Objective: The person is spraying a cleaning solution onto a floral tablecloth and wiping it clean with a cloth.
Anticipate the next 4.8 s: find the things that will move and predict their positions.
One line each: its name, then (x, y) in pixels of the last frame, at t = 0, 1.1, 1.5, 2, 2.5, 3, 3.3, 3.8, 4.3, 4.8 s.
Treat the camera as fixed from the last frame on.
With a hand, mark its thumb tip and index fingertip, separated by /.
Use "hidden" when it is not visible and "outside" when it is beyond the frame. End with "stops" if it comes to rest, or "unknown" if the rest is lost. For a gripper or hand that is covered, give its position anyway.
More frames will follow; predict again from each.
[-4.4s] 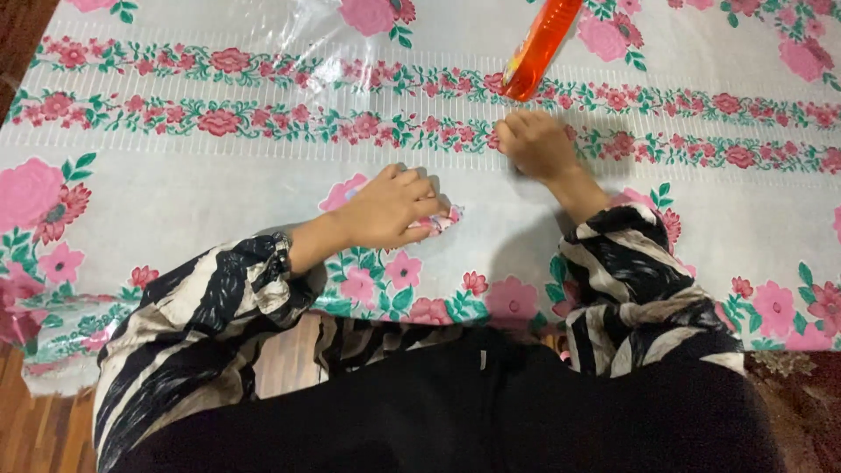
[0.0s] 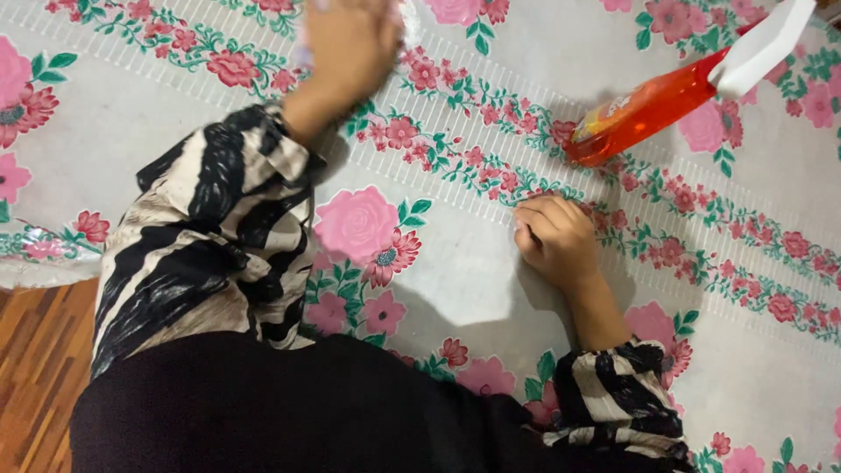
pink patterned cleaning cloth: (344, 34) (374, 158) (385, 201) (213, 156) (276, 163) (478, 194) (544, 45) (529, 80) (514, 114) (499, 147)
right hand: (522, 222)/(520, 213) (520, 209)/(520, 204) (520, 207)/(521, 203) (521, 208)/(520, 204) (523, 214)/(525, 206) (534, 214)/(538, 202) (540, 216)/(547, 204) (542, 218)/(552, 201) (529, 227)/(535, 210) (528, 238)/(530, 222)

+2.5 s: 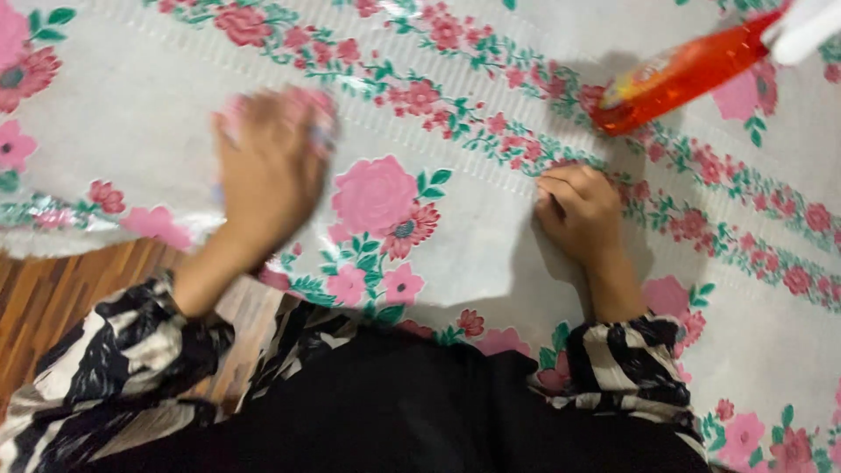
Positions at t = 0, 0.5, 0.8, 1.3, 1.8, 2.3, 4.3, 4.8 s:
orange spray bottle: (696, 70) (696, 70) (696, 70) (696, 70) (696, 70) (696, 70) hidden (503, 88)
pink patterned cleaning cloth: (289, 121) (496, 166) (576, 11) (557, 48) (538, 84) (520, 119) (759, 255) (761, 256)
left hand: (316, 153)/(301, 109) (495, 203)/(526, 171) (571, 42)/(597, 6) unknown
right hand: (541, 189)/(544, 181) (553, 190)/(559, 177) (559, 193)/(569, 179) (561, 194)/(574, 176) (546, 204)/(555, 186) (545, 215)/(549, 198) (732, 255)/(765, 247) (734, 257)/(769, 248)

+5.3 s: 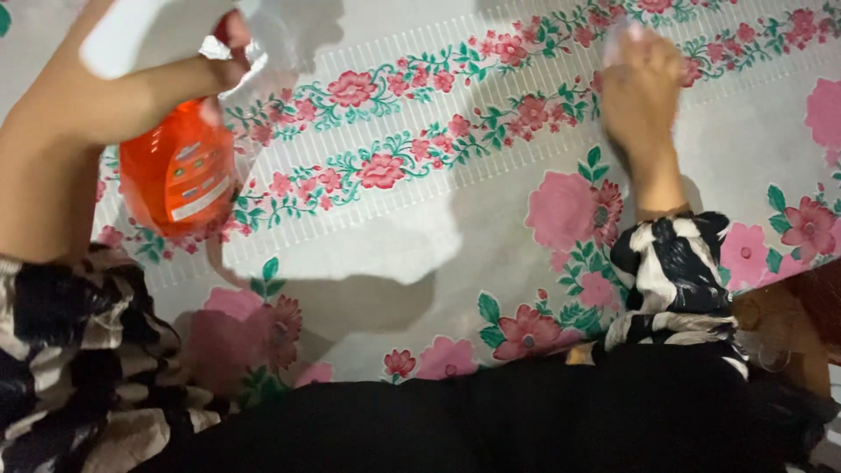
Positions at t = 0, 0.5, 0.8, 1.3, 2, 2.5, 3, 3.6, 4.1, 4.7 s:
orange spray bottle: (177, 145) (114, 119) (125, 105) (131, 96) stops
pink patterned cleaning cloth: (628, 42) (293, 165) (395, 12) outside outside outside outside outside (574, 3) (315, 119)
left hand: (217, 77)/(232, 37) (49, 52)/(26, 17) (135, 86)/outside (266, 267)/(138, 256) (323, 241)/(272, 185) (308, 239)/(302, 176) (304, 229)/(272, 151) (308, 219)/(285, 150) (307, 224)/(287, 161) (304, 215)/(283, 154)
right hand: (610, 68)/(624, 38) (294, 210)/(269, 172) (391, 39)/(374, 15) outside outside unknown

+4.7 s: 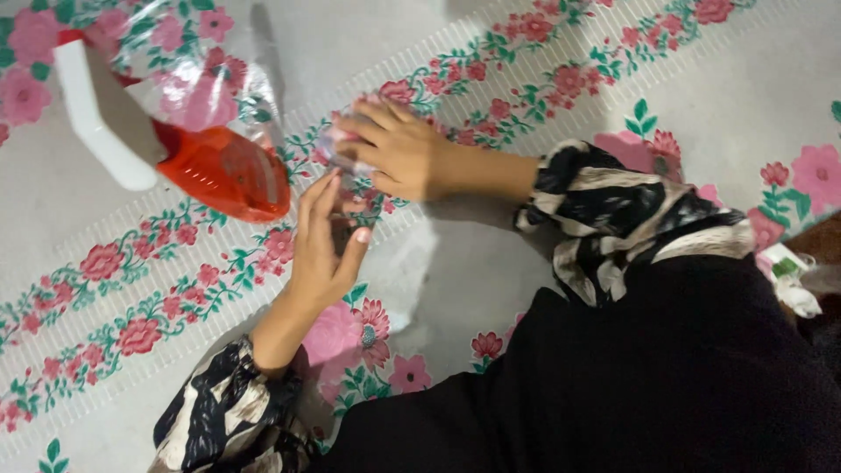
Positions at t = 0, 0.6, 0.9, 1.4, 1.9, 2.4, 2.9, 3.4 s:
pink patterned cleaning cloth: (352, 135) (620, 46) (613, 66) (431, 257) (656, 113) (606, 145) (417, 237) (555, 45)
left hand: (364, 226)/(336, 175) (363, 219)/(336, 169) (370, 209)/(346, 158) (369, 214)/(346, 162) (373, 213)/(353, 162) (366, 221)/(364, 190) (347, 241)/(343, 200) (355, 244)/(344, 209)
right hand: (375, 169)/(340, 132) (610, 73)/(607, 35) (588, 95)/(598, 53) (440, 292)/(416, 262) (638, 142)/(649, 104) (579, 175)/(596, 133) (428, 281)/(398, 252) (533, 84)/(540, 42)

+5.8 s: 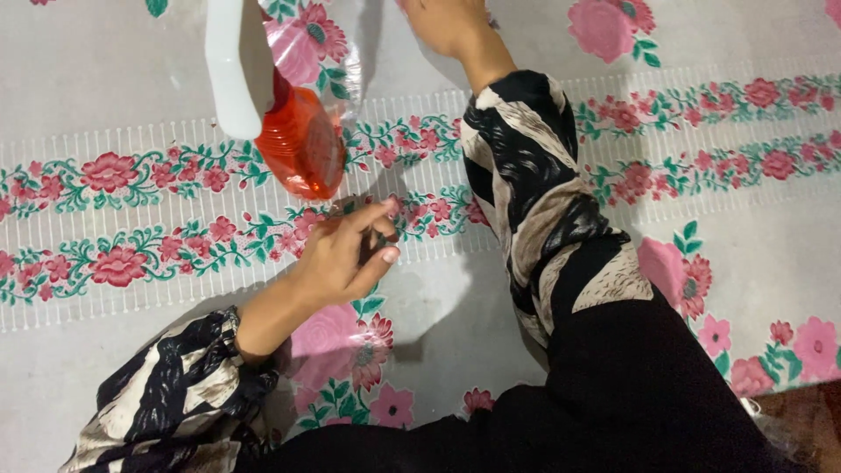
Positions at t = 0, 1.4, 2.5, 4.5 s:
pink patterned cleaning cloth: hidden (513, 51) (676, 37) hidden
right hand: outside/(410, 1) (495, 83)/(505, 26) (666, 35)/(692, 13) outside

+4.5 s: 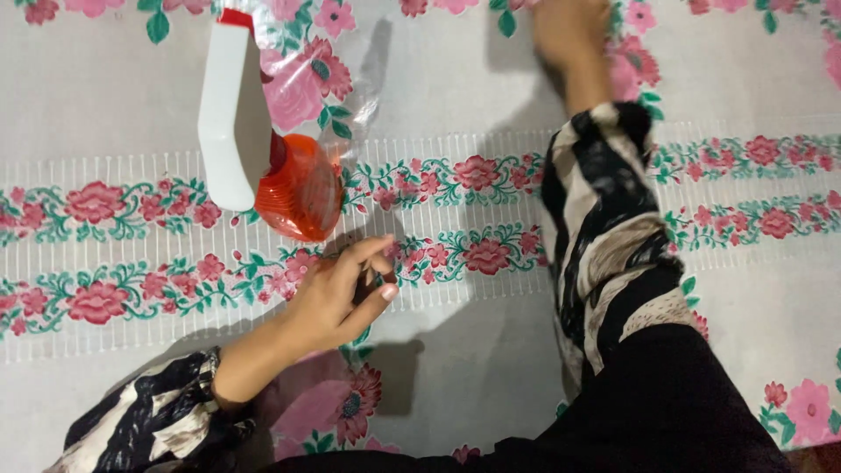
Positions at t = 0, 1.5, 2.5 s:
pink patterned cleaning cloth: hidden (538, 167) (429, 272)
right hand: (537, 4)/(546, 4) (517, 194)/(536, 153) (424, 315)/(418, 259)

